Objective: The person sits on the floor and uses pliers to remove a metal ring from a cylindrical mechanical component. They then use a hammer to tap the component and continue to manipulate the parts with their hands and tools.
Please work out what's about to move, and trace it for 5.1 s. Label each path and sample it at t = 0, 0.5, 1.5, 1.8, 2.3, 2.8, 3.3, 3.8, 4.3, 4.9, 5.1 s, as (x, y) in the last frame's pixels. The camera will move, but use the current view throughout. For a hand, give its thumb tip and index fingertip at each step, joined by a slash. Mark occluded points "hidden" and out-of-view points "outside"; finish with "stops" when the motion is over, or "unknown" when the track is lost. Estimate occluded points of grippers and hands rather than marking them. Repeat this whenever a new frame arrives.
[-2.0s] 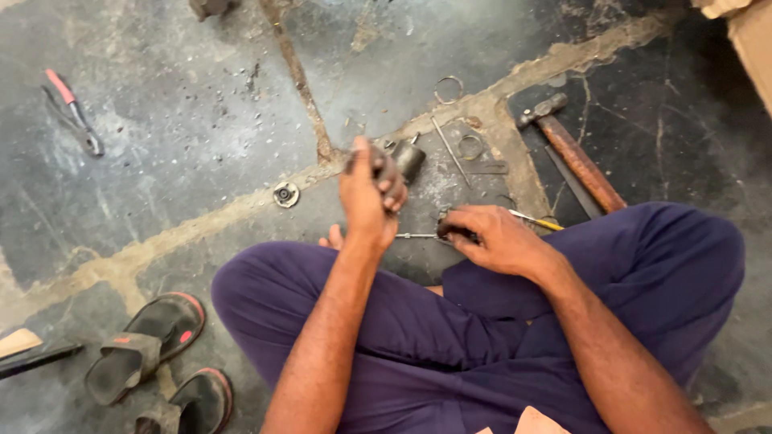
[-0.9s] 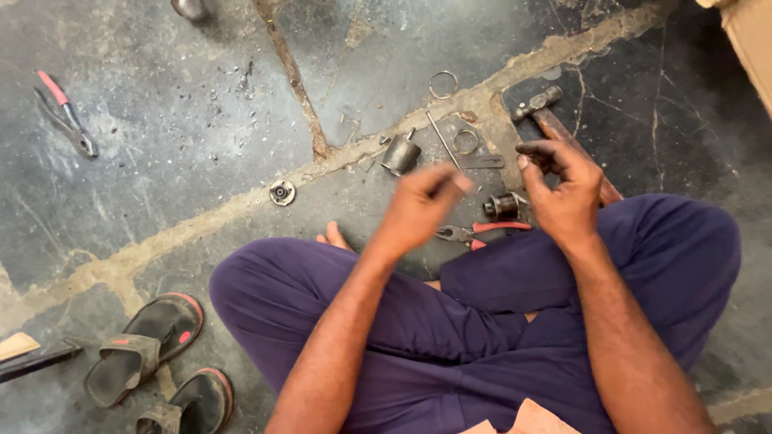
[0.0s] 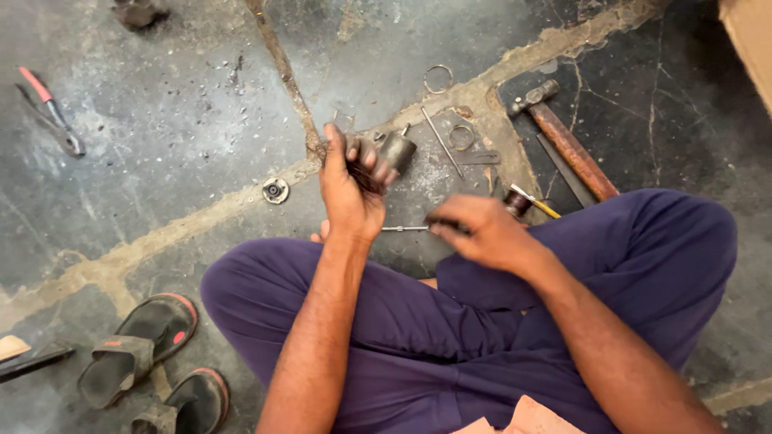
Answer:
dark cylindrical coil spool: (516, 203) (508, 203) (526, 210) (521, 214) (479, 216) (448, 206) (365, 228) (411, 231) stops
bundle of thin dark copper wire: (361, 171) (400, 165) (349, 152) (441, 183) (409, 158) (343, 169) (433, 187) (348, 149) (355, 173) (458, 205) (435, 175)
left hand: (355, 129)/(378, 138) (428, 145)/(429, 152) (377, 131)/(369, 138) (472, 182)/(464, 176) (438, 158)/(416, 154) (307, 133)/(335, 147) (466, 183)/(464, 181) (365, 127)/(372, 138) (319, 138)/(351, 140) (491, 219)/(461, 210) (421, 150)/(438, 159)
right hand: (437, 229)/(436, 216) (499, 175)/(501, 163) (445, 237)/(432, 225) (507, 173)/(508, 159) (477, 186)/(476, 173) (434, 249)/(428, 237) (505, 164)/(508, 153) (493, 173)/(494, 162) (463, 209)/(461, 196) (486, 187)/(486, 174) (468, 198)/(463, 189)

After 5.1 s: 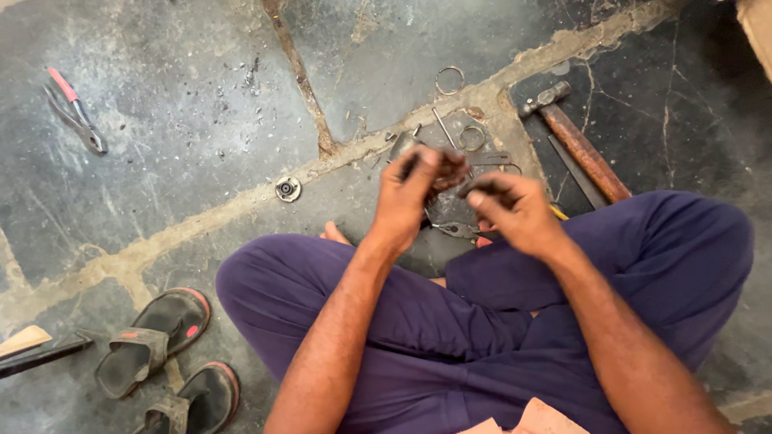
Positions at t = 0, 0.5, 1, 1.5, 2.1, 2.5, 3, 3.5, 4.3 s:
dark cylindrical coil spool: (419, 227) (419, 227) (419, 227) (411, 251) (455, 263) (446, 268) (446, 268) (446, 268) (430, 254)
bundle of thin dark copper wire: (442, 175) (428, 181) (451, 165) (415, 170) (444, 190) (422, 171) (431, 182) (419, 166) (417, 172)
left hand: (428, 150)/(445, 159) (390, 152)/(421, 164) (455, 182)/(446, 153) (397, 131)/(383, 151) (426, 151)/(423, 169) (400, 137)/(390, 151) (409, 140)/(412, 162) (392, 129)/(384, 150) (388, 132)/(378, 151)
right hand: (474, 199)/(469, 189) (439, 225)/(449, 180) (463, 185)/(460, 174) (440, 211)/(438, 210) (459, 167)/(460, 166) (443, 227)/(440, 217) (445, 147)/(445, 145) (443, 202)/(448, 196) (437, 172)/(442, 167)

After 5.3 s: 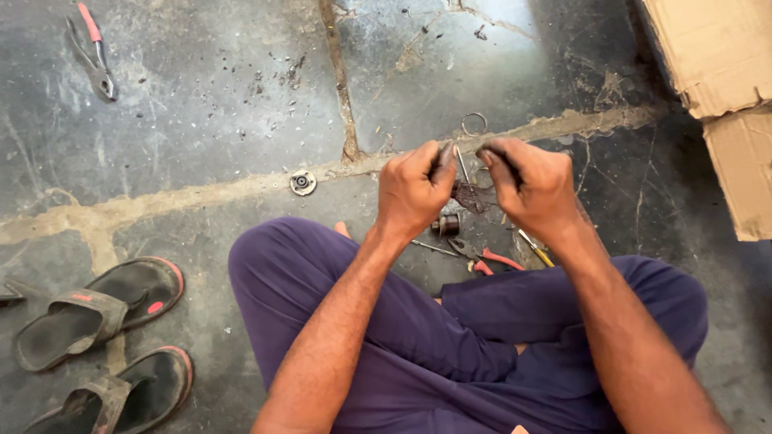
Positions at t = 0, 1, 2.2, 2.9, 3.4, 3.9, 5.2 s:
dark cylindrical coil spool: (446, 225) (439, 250) (440, 257) (465, 272) (469, 272) stops
bundle of thin dark copper wire: (466, 194) (466, 191) (470, 198) (459, 187) (463, 176) (448, 170) (450, 179)
left hand: (450, 150)/(432, 167) (449, 145)/(435, 165) (454, 155)/(439, 168) (441, 147)/(426, 165) (439, 133)/(428, 157) (422, 126)/(416, 156) (428, 130)/(416, 157)
right hand: (488, 155)/(489, 145) (466, 178)/(463, 171) (494, 201)/(491, 190) (484, 197)/(479, 186) (453, 240)/(447, 228) (470, 170)/(460, 156) (470, 154)/(465, 149)

